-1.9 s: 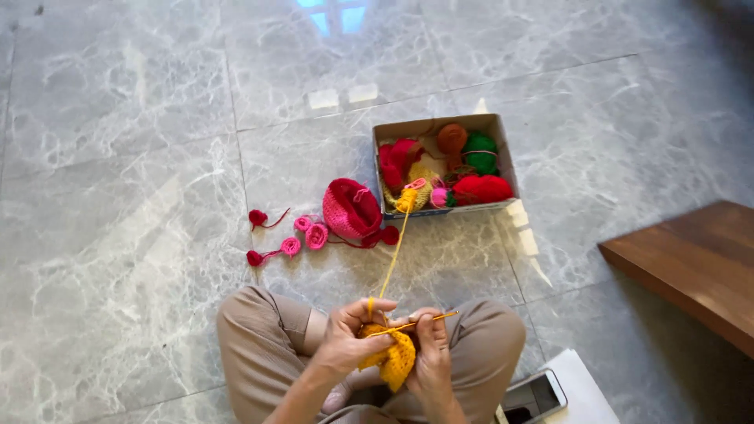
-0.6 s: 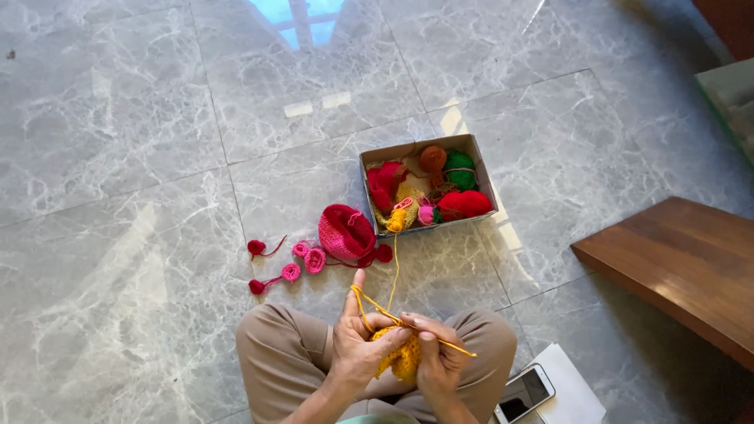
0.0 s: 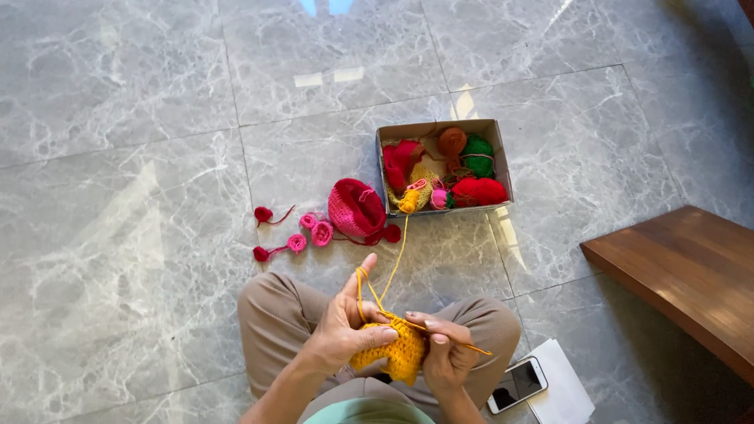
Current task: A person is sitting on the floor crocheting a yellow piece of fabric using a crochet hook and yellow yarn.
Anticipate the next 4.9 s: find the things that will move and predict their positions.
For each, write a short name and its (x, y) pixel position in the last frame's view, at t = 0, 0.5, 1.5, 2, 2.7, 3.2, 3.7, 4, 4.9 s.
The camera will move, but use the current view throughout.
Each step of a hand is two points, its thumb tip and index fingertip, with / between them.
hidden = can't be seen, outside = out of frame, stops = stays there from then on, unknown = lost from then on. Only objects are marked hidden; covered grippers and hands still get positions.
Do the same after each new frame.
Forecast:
yellow crocheted piece: (397, 350) (388, 368) (395, 358) (391, 341) (397, 335) (391, 335) (396, 341) (389, 329) (390, 353)
orange crochet hook: (445, 337) (448, 338) (430, 323) (436, 328) (453, 349) (428, 341) (458, 350) (453, 336) (452, 334)
left hand: (389, 338)/(371, 259) (372, 351)/(396, 285) (389, 342)/(387, 276) (373, 332)/(373, 272) (385, 329)/(387, 283) (399, 329)/(375, 260) (389, 337)/(388, 270) (384, 337)/(391, 284) (370, 349)/(398, 306)
right hand: (437, 335)/(433, 327) (462, 339)/(452, 335) (442, 324)/(430, 315) (437, 325)/(432, 325) (447, 355)/(442, 341) (415, 337)/(415, 330) (453, 349)/(448, 341) (465, 337)/(454, 332) (465, 335)/(454, 331)

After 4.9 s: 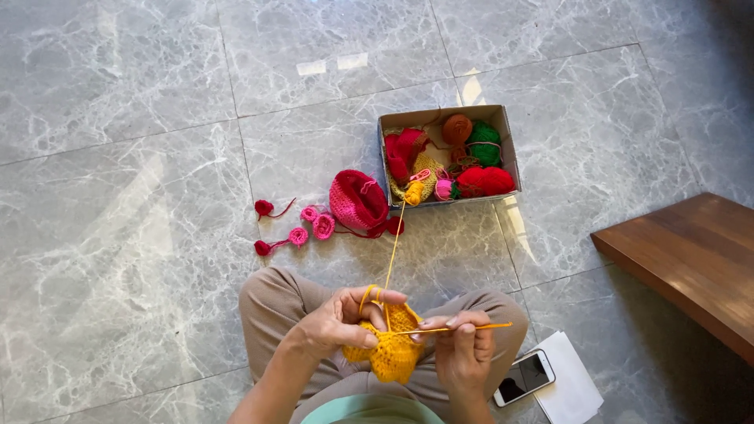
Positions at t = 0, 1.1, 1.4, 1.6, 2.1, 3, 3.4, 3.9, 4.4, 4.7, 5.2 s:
yellow crocheted piece: (390, 349) (398, 347) (395, 349) (395, 347) (399, 327) (405, 312) (393, 346) (408, 336) (412, 340) (406, 337) (403, 340)
orange crochet hook: (454, 329) (446, 318) (438, 316) (445, 318) (446, 345) (437, 350) (454, 332) (457, 320) (456, 326) (441, 338) (462, 348)
left hand: (369, 344)/(398, 300) (390, 346)/(405, 289) (382, 342)/(400, 296) (379, 340)/(397, 295) (398, 332)/(403, 274) (412, 336)/(385, 253) (383, 341)/(389, 259) (402, 328)/(381, 257) (409, 335)/(404, 270) (412, 335)/(389, 267) (401, 334)/(392, 261)
right hand: (467, 330)/(455, 326) (457, 320)/(440, 313) (461, 310)/(446, 313) (466, 316)/(449, 314) (430, 346)/(429, 333) (418, 338)/(423, 330) (467, 335)/(454, 328) (466, 323)/(451, 315) (462, 330)/(450, 318) (425, 333)/(423, 325) (453, 350)/(447, 337)

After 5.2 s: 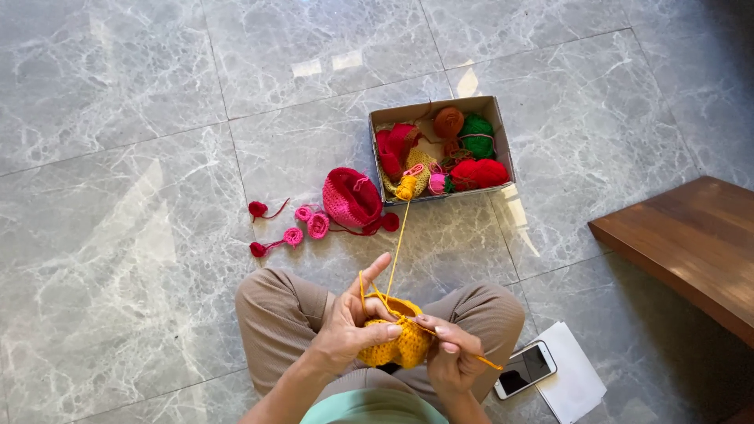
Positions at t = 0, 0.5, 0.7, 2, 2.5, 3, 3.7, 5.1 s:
yellow crocheted piece: (398, 338) (391, 349) (388, 353) (403, 339) (402, 352) (402, 350) (402, 342) (392, 330)
orange crochet hook: (457, 345) (456, 358) (453, 357) (452, 334) (441, 316) (445, 321) (455, 324) (431, 347)
left hand: (395, 333)/(386, 259) (380, 333)/(389, 266) (370, 334)/(387, 273) (395, 342)/(390, 269) (395, 341)/(378, 259) (397, 341)/(390, 270) (389, 335)/(390, 273) (402, 328)/(385, 263)
right hand: (448, 346)/(443, 334) (449, 360)/(445, 346) (458, 366)/(450, 350) (438, 332)/(435, 322) (457, 316)/(442, 305) (454, 322)/(441, 315) (472, 326)/(455, 322) (413, 335)/(412, 326)

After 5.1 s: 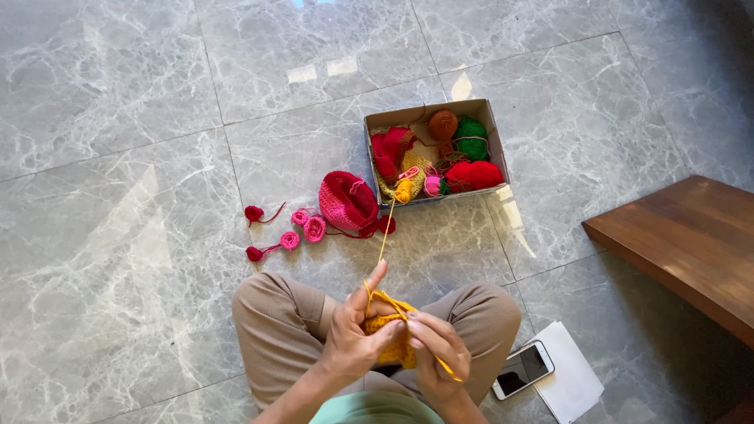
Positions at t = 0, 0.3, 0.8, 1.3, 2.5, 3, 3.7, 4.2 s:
yellow crocheted piece: (391, 332) (393, 327) (397, 331) (400, 343) (397, 332) (395, 350) (398, 337) (396, 339)
orange crochet hook: (430, 349) (443, 350) (455, 332) (455, 338) (435, 330) (429, 315) (451, 341) (440, 356)
left hand: (400, 330)/(383, 265) (398, 338)/(388, 269) (391, 328)/(387, 269) (393, 335)/(392, 268) (392, 343)/(389, 277) (383, 338)/(391, 290) (380, 329)/(391, 290) (394, 341)/(402, 289)
right hand: (412, 337)/(411, 327) (426, 343)/(426, 335) (456, 332)/(446, 326) (449, 337)/(441, 328) (427, 337)/(425, 333) (451, 312)/(437, 311) (451, 339)/(444, 335) (429, 353)/(428, 343)

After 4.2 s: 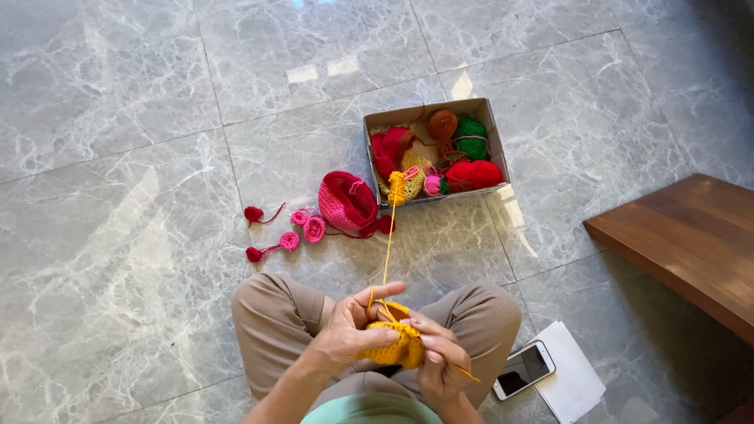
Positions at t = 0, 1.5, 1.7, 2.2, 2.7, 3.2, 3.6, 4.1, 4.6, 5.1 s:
yellow crocheted piece: (395, 338) (380, 317) (391, 307) (396, 331) (389, 354) (388, 349) (407, 343) (453, 385) (458, 367) (456, 370)
orange crochet hook: (439, 355) (450, 328) (451, 328) (449, 347) (449, 332) (449, 340) (436, 321) (522, 383) (521, 363) (522, 360)
small yellow yarn skein: (396, 187) (396, 187) (396, 187) (396, 187) (396, 187) (396, 187) (396, 187) (372, 206) (413, 152) (422, 142)
left hand: (393, 340)/(401, 288) (378, 331)/(387, 284) (401, 336)/(392, 268) (390, 333)/(397, 271) (362, 344)/(394, 305) (368, 348)/(402, 297) (403, 344)/(408, 298) (373, 229)/(358, 197) (419, 160)/(409, 141) (510, 22)/(507, 43)
right hand: (428, 352)/(427, 342) (461, 328)/(450, 325) (455, 330)/(439, 321) (438, 347)/(430, 332) (465, 333)/(450, 329) (462, 347)/(446, 338) (449, 319)/(438, 319) (544, 373)/(525, 377) (541, 357)/(522, 360) (537, 353)/(519, 356)

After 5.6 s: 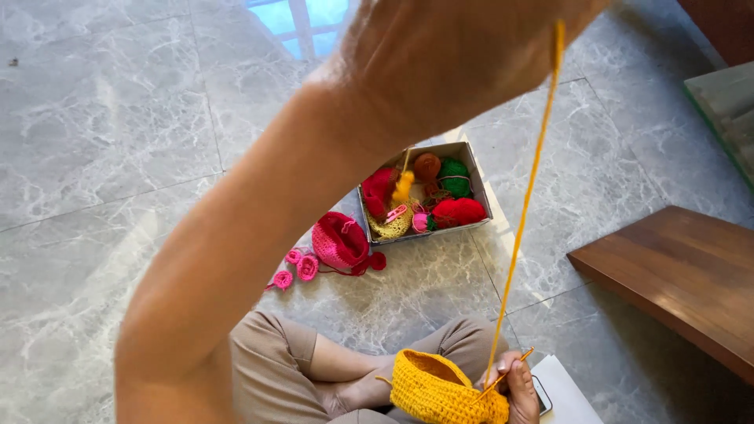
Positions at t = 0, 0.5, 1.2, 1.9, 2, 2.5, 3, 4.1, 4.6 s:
yellow crocheted piece: (444, 390) (447, 403) (460, 385) (397, 397) (404, 380) (400, 342) (391, 361) (384, 353) (379, 350)
orange crochet hook: (507, 372) (506, 381) (514, 364) (446, 344) (453, 321) (445, 314) (431, 330) (423, 328) (431, 333)
right hand: (518, 365)/(504, 368) (522, 370)/(508, 375) (527, 361)/(512, 362) (447, 338)/(439, 345) (451, 324)/(444, 329) (447, 312)/(436, 317) (442, 319)/(433, 325) (437, 330)/(423, 326) (444, 333)/(430, 332)

